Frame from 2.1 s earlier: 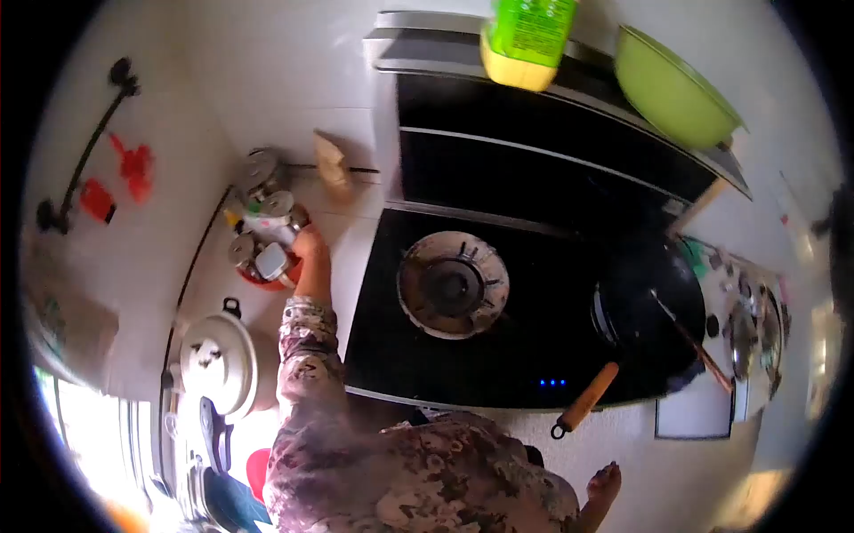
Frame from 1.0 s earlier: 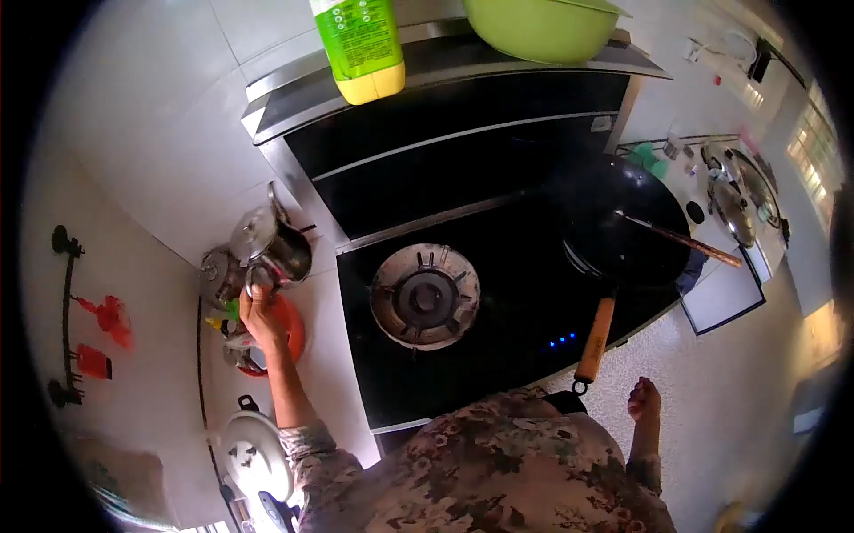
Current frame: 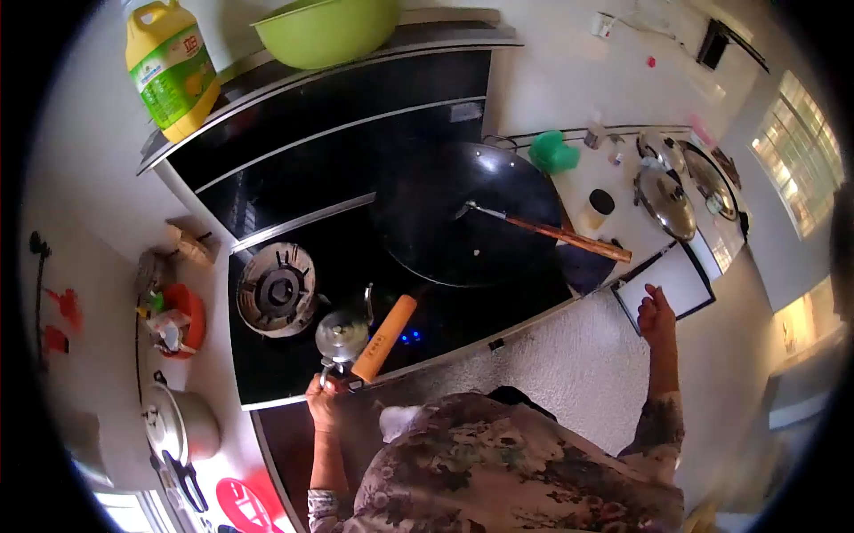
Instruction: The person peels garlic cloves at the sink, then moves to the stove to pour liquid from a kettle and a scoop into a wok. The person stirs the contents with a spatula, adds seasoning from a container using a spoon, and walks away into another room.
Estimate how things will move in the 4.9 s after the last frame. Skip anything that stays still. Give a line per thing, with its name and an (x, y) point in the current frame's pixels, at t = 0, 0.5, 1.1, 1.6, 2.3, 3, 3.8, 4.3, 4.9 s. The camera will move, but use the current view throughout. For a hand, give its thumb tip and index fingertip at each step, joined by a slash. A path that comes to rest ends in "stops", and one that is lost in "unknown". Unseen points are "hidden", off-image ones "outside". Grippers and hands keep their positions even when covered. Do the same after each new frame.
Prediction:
stainless steel kettle: (344, 337) (330, 343) (306, 353) (265, 372) (288, 327) (379, 240) (392, 223) (408, 207) (415, 190)
wooden-handled metal spatula: (531, 225) (527, 235) (522, 245) (522, 245) (522, 245) (558, 237) (581, 256) (589, 256) (593, 251)
left hand: (329, 381)/(334, 387) (317, 380)/(320, 383) (280, 389)/(287, 400) (220, 414)/(237, 426) (221, 364)/(229, 380) (338, 206)/(326, 228) (391, 175)/(373, 184) (405, 155)/(388, 164) (403, 140)/(393, 152)
right hand: (658, 289)/(649, 286) (611, 243)/(595, 272) (521, 346)/(520, 348) (492, 349)/(495, 352) (581, 294)/(562, 310) (610, 300)/(591, 294) (630, 319)/(609, 310) (636, 320)/(616, 309) (646, 312)/(621, 305)

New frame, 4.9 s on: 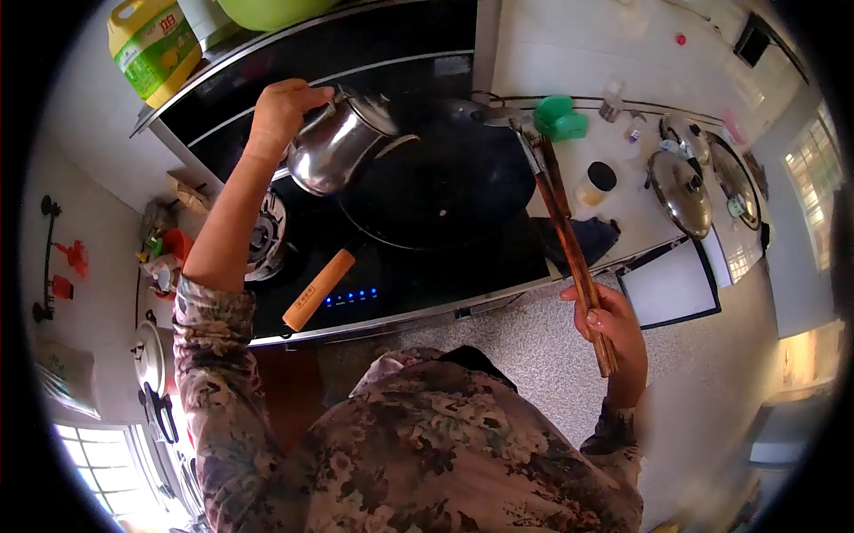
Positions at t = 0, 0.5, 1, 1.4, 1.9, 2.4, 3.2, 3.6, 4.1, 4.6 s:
stainless steel kettle: (339, 143) (328, 144) (320, 149) (312, 158) (306, 163) (306, 176) (333, 177) (332, 178) (330, 161) (286, 165)
wooden-handled metal spatula: (558, 227) (533, 211) (504, 199) (517, 198) (527, 204) (530, 205) (547, 220) (542, 218) (509, 216) (508, 181)
left hand: (325, 92)/(318, 105) (271, 113)/(267, 135) (265, 133)/(261, 157) (261, 138)/(256, 160) (255, 142)/(249, 167) (269, 148)/(268, 164) (313, 137)/(310, 143) (316, 139)/(311, 147) (281, 132)/(278, 152) (228, 158)/(227, 183)
right hand: (595, 316)/(570, 298) (566, 306)/(572, 284) (581, 288)/(585, 256) (588, 286)/(591, 260) (584, 301)/(590, 273) (577, 297)/(579, 281) (588, 316)/(590, 295) (587, 316)/(587, 295) (579, 313)/(586, 286) (570, 271)/(565, 247)

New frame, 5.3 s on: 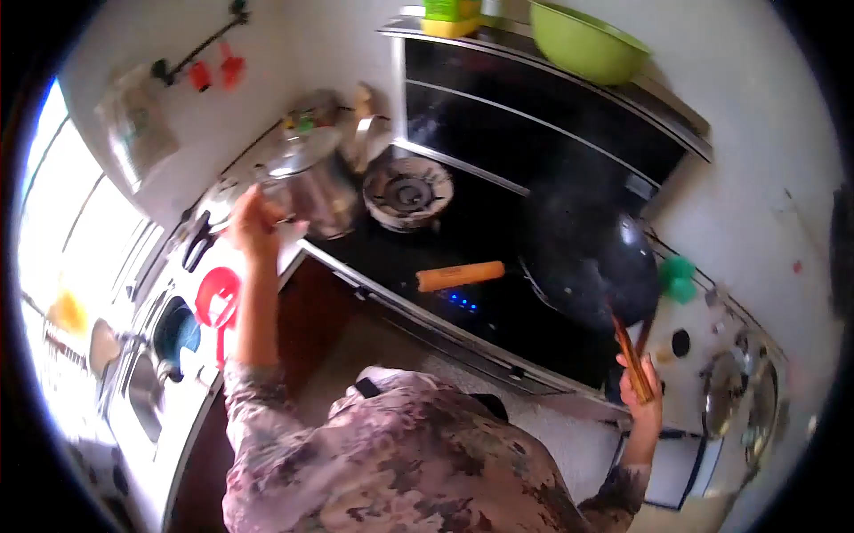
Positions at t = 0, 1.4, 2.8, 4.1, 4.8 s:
stainless steel kettle: (314, 183) (256, 206) (297, 197) stops
wooden-handled metal spatula: (622, 336) (504, 304) (608, 288) (606, 282) (608, 296)
left hand: (251, 191)/(258, 200) (237, 221)/(238, 235) (365, 358)/(362, 359) (356, 344)/(356, 341) (350, 347)/(353, 348)
right hand: (649, 358)/(624, 363) (464, 315)/(466, 303) (622, 351)/(638, 322) (636, 332)/(630, 305) (647, 366)/(646, 328)

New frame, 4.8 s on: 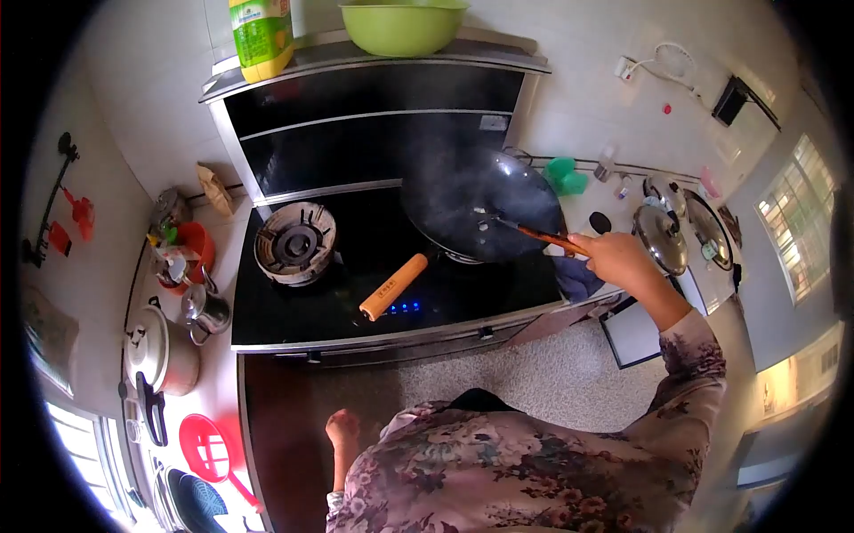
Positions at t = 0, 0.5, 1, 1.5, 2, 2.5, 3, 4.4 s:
left hand: (341, 414)/(345, 412) (343, 417)/(344, 416) (343, 416)/(343, 412) (346, 418)/(346, 414) (345, 420)/(347, 419) (347, 421)/(348, 421) (357, 432)/(356, 431) (354, 435)/(357, 436)
right hand: (593, 262)/(574, 236) (595, 272)/(578, 245) (593, 266)/(577, 239) (588, 263)/(573, 242) (588, 262)/(573, 242) (594, 224)/(575, 217) (587, 250)/(567, 227) (585, 254)/(572, 226)

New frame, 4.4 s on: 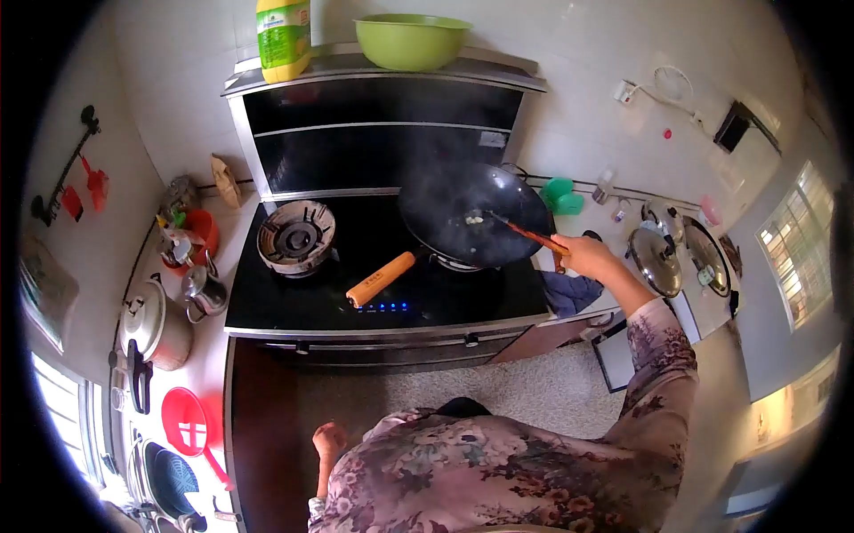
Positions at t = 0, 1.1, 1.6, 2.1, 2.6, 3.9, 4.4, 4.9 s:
wooden-handled metal spatula: (523, 232) (533, 232) (519, 238) (536, 246) (565, 261) (573, 256) (577, 264) (592, 257)
red plastic water scoop: (185, 421) (185, 421) (188, 424) (174, 372) (297, 217) (386, 191) (396, 189) (450, 201)
left hand: (333, 428)/(335, 429) (230, 504)/(231, 501) (221, 473)/(217, 470) (190, 463)/(191, 451) (259, 314)/(270, 310) (376, 222)/(369, 231) (384, 220)/(379, 231) (440, 226)/(433, 231)
right hand: (566, 262)/(555, 235) (578, 263)/(568, 239) (552, 276)/(550, 250) (572, 309)/(574, 277) (601, 336)/(602, 307) (608, 325)/(607, 298) (607, 331)/(607, 304) (616, 329)/(617, 304)

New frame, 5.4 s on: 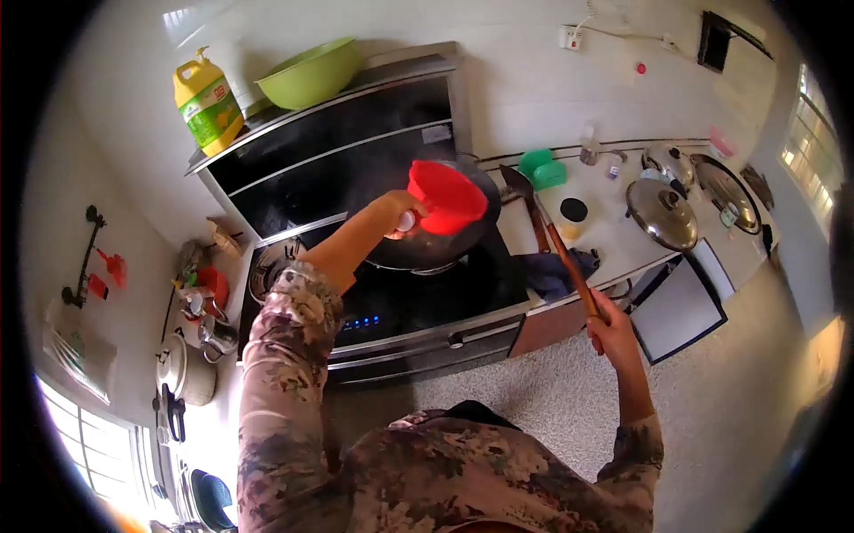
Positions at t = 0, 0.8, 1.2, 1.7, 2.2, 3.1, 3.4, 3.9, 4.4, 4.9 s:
wooden-handled metal spatula: (556, 240) (559, 229) (530, 218) (535, 224) (535, 224) (523, 213) (510, 209) (492, 217) (504, 234) (511, 234)
red plastic water scoop: (446, 197) (362, 183) (327, 198) (336, 199) (335, 175) (270, 203) (234, 229) (275, 225) (372, 188) (319, 194)
left hand: (426, 209)/(420, 217) (341, 203)/(336, 214) (300, 233)/(296, 240) (307, 244)/(302, 250) (315, 228)/(307, 225) (231, 269)/(251, 266) (202, 308)/(225, 301) (258, 307)/(259, 294) (354, 251)/(342, 232) (307, 223)/(312, 231)
right hand: (590, 322)/(594, 292) (594, 310)/(596, 280) (574, 297)/(573, 266) (575, 305)/(577, 273) (579, 309)/(578, 276) (571, 298)/(571, 267) (557, 293)/(560, 262) (540, 298)/(541, 267) (551, 321)/(552, 289) (559, 319)/(559, 287)

